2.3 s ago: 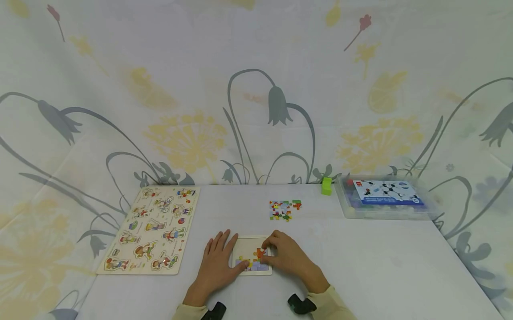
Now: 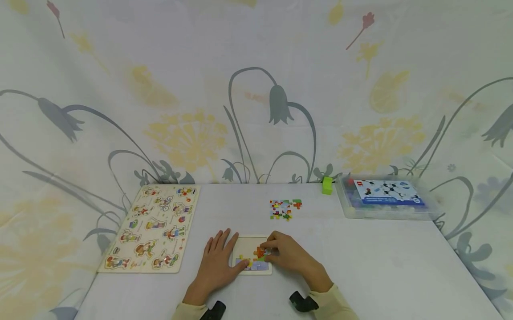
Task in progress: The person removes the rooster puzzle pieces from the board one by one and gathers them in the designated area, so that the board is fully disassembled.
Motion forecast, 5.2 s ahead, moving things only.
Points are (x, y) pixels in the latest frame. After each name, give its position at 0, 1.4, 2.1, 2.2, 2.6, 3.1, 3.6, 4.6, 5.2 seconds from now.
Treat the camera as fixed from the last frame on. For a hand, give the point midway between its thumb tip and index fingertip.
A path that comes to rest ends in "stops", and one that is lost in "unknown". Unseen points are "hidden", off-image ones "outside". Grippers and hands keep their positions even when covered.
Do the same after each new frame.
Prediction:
orange jigsaw piece: (260, 252) (261, 252) (260, 253) (260, 255) (258, 256) (297, 220) (298, 215) stops
right hand: (264, 252) (264, 252) (263, 251) (264, 253) (265, 253) (300, 220) (304, 213) (257, 244) (245, 262)

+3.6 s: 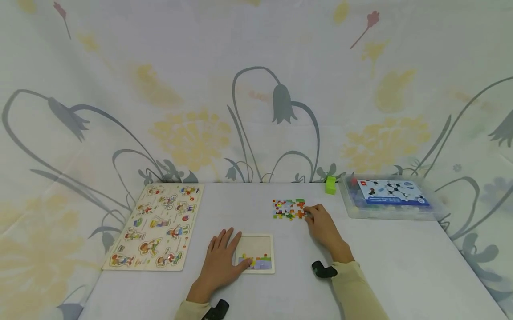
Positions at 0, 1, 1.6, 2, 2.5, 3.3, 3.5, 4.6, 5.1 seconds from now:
purple and yellow corner jigsaw piece: (242, 260) (242, 260) (242, 260) (243, 262) (243, 262) (244, 262) (244, 262) (279, 224) (279, 224)
right hand: (307, 212) (260, 243) (248, 261) (248, 260) (248, 260) (247, 261) (247, 261) (283, 222) (279, 225)

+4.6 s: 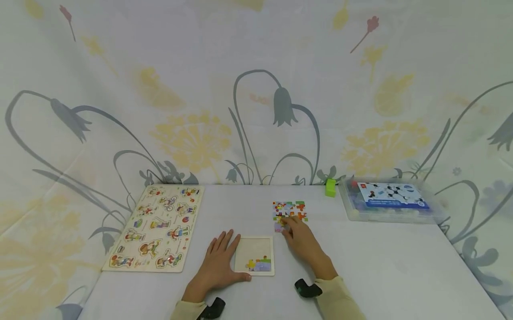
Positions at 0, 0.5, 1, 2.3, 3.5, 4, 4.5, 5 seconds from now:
yellow and lilac edge jigsaw piece: (253, 266) (253, 266) (254, 264) (274, 241) (291, 229) stops
right hand: (283, 225) (279, 227) (254, 265) (276, 241) (269, 248) (263, 267) (266, 266) unknown

